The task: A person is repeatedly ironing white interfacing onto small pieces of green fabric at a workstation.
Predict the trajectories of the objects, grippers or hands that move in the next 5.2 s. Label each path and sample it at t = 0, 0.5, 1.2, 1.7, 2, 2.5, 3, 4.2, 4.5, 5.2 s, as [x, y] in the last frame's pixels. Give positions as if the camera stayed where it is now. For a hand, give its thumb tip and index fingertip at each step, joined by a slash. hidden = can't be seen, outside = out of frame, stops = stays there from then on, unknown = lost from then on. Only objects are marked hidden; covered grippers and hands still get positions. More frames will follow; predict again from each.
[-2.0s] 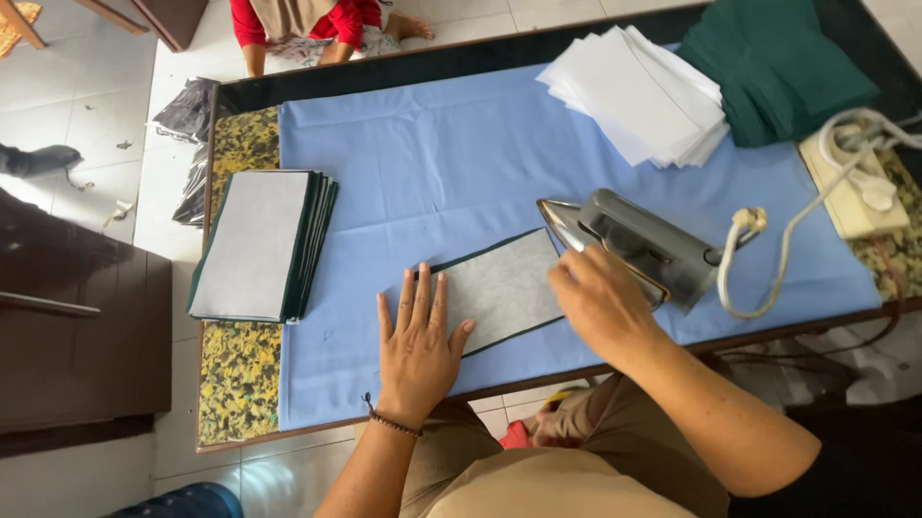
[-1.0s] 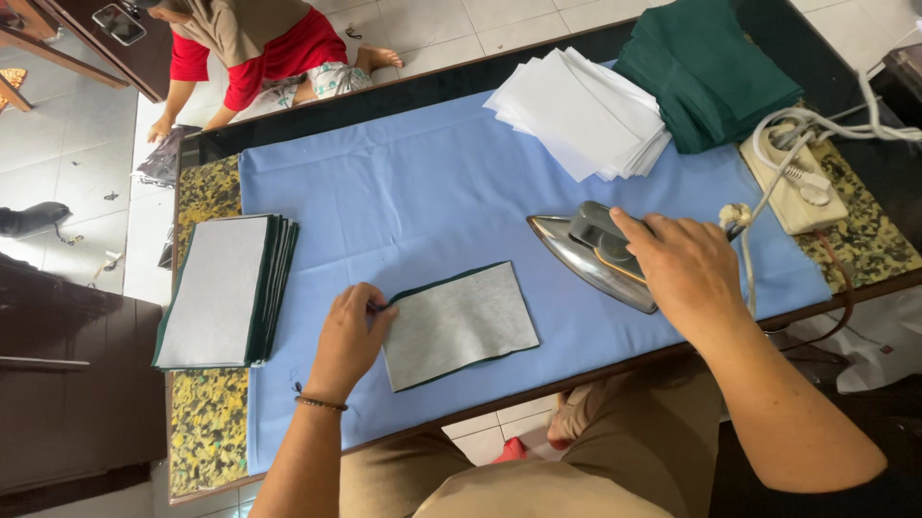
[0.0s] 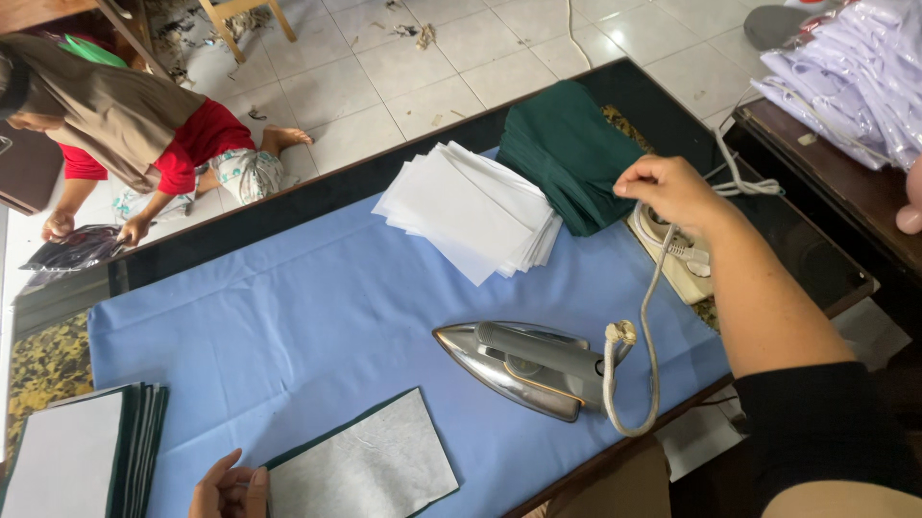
green fabric piece: [594, 170] [596, 177] [464, 487] [359, 426] [331, 415] [356, 457] [364, 467] outside stops
white interfacing sheet: hidden hidden hidden hidden hidden hidden hidden [458, 221] [456, 212] [385, 443]
right hand: [620, 196]/[617, 200] [628, 182]/[625, 189] [455, 491]/[442, 479] [413, 394]/[399, 384] [422, 419]/[411, 424] [447, 472]/[441, 477] [456, 490]/[452, 492] [542, 288]/[501, 297] [534, 293]/[486, 275] [477, 390]/[462, 363]

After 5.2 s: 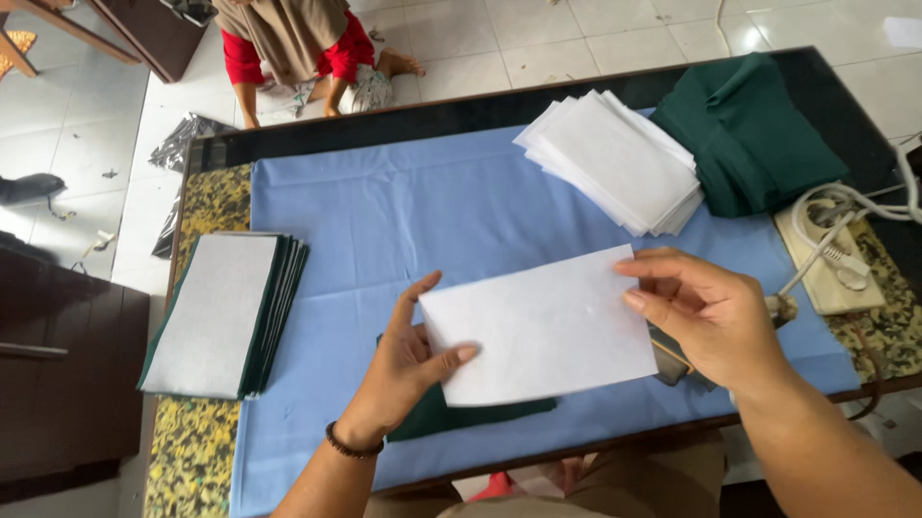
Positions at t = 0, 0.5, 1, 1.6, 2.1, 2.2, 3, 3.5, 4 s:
gray electric iron: [686, 342] [686, 342] [686, 342] [686, 342] [645, 328] [626, 328] [507, 342] [509, 341] [532, 336]
white interfacing sheet: [539, 327] [464, 371] [464, 373] [462, 374] [459, 382] stops
left hand: [470, 357]/[440, 286] [396, 395]/[374, 358] [397, 399]/[386, 374] [396, 398]/[392, 380] [405, 404]/[394, 379] [405, 403]/[394, 378] [401, 411]/[387, 385] stops
right hand: [632, 308]/[624, 280] [532, 366]/[531, 340] [532, 365]/[527, 342] [532, 371]/[527, 348] [606, 291]/[654, 294] [583, 287]/[628, 290] [462, 337]/[501, 325] [462, 340]/[501, 328] [481, 327]/[523, 315]

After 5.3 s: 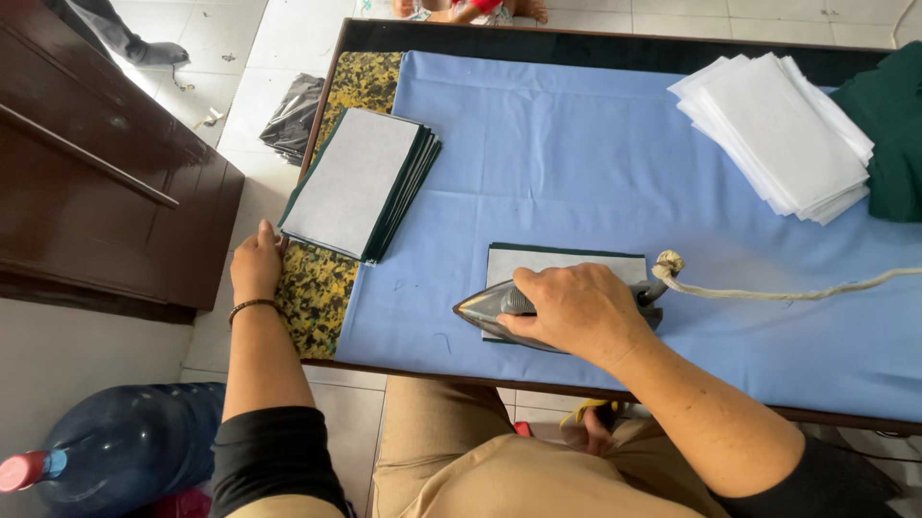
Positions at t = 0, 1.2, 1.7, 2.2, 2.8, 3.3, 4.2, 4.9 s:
gray electric iron: [555, 308] [582, 322] [570, 301] [553, 269] [571, 269] [601, 279] [682, 289] [568, 278]
left hand: [266, 224]/[283, 245] [279, 238]/[280, 244] [278, 237]/[279, 242] [264, 234]/[261, 228] [496, 331]/[492, 312] [510, 319]/[504, 280] [514, 325]/[502, 275] [311, 281]/[282, 270]
right hand: [511, 326]/[543, 312] [541, 344]/[576, 326] [517, 317]/[557, 300] [506, 266]/[546, 257] [520, 254]/[559, 246] [557, 267]/[599, 265] [638, 263]/[683, 263] [519, 272]/[554, 266]

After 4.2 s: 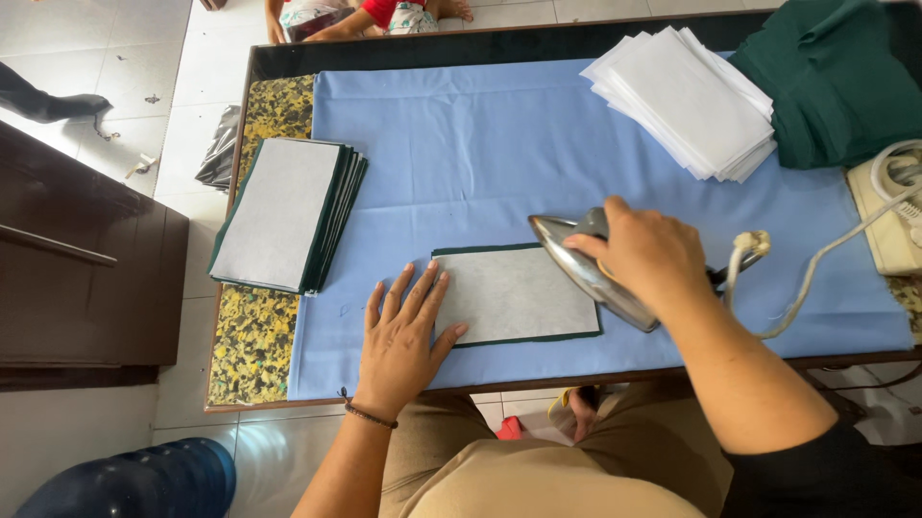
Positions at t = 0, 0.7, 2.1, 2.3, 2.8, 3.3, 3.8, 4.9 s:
gray electric iron: [619, 268] [509, 277] [503, 316] [503, 315] [501, 316] [502, 305] [502, 305] [536, 275]
left hand: [465, 332]/[446, 283] [253, 323]/[221, 317] [255, 322]/[223, 317] [256, 323]/[224, 318] [256, 323]/[224, 317] [256, 326]/[223, 317] [439, 378]/[441, 353] [454, 364]/[452, 342]
right hand: [572, 250]/[615, 243] [459, 279]/[493, 267] [456, 340]/[482, 318] [455, 341]/[483, 318] [457, 341]/[486, 320] [453, 318]/[484, 297] [448, 320]/[484, 296] [480, 273]/[531, 252]

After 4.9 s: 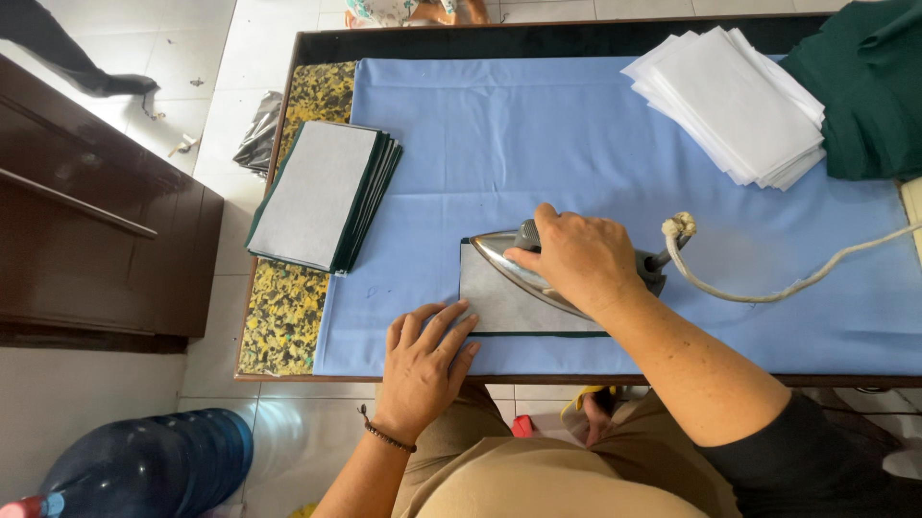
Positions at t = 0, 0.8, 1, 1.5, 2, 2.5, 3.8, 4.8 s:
gray electric iron: [563, 268] [597, 293] [596, 295] [597, 294] [597, 292] [597, 292] [597, 294] [553, 292]
right hand: [507, 263]/[559, 245] [540, 300]/[585, 279] [542, 302]/[589, 287] [542, 298]/[589, 285] [543, 298]/[589, 283] [543, 299]/[589, 283] [542, 298]/[589, 284] [500, 304]/[544, 280]

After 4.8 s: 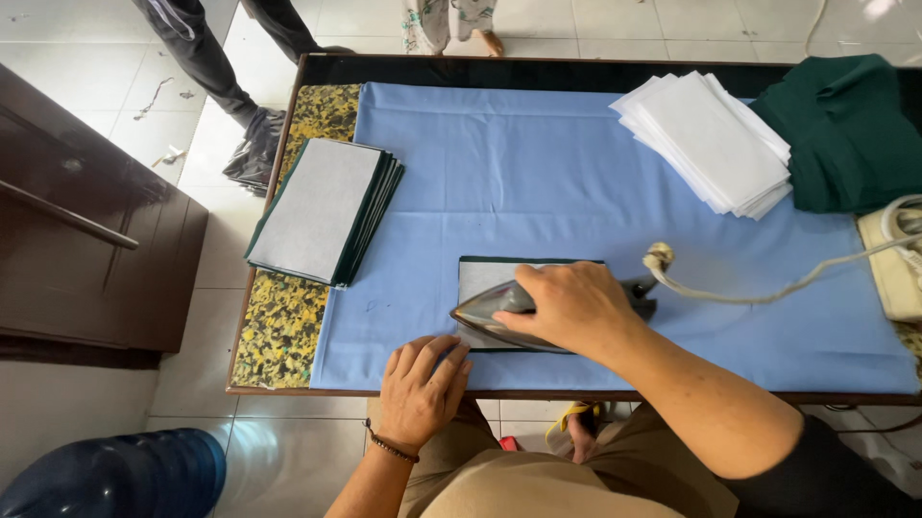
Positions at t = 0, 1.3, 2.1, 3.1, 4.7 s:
gray electric iron: [550, 312] [590, 281] [632, 298] [634, 258] [710, 269]
left hand: [468, 368]/[467, 353] [504, 328]/[483, 282] [420, 315]/[411, 287] [486, 330]/[459, 286] [480, 312]/[463, 284]
right hand: [499, 323]/[542, 301] [543, 269]/[581, 263] [581, 299]/[620, 284] [588, 237]/[629, 236] outside/[900, 130]

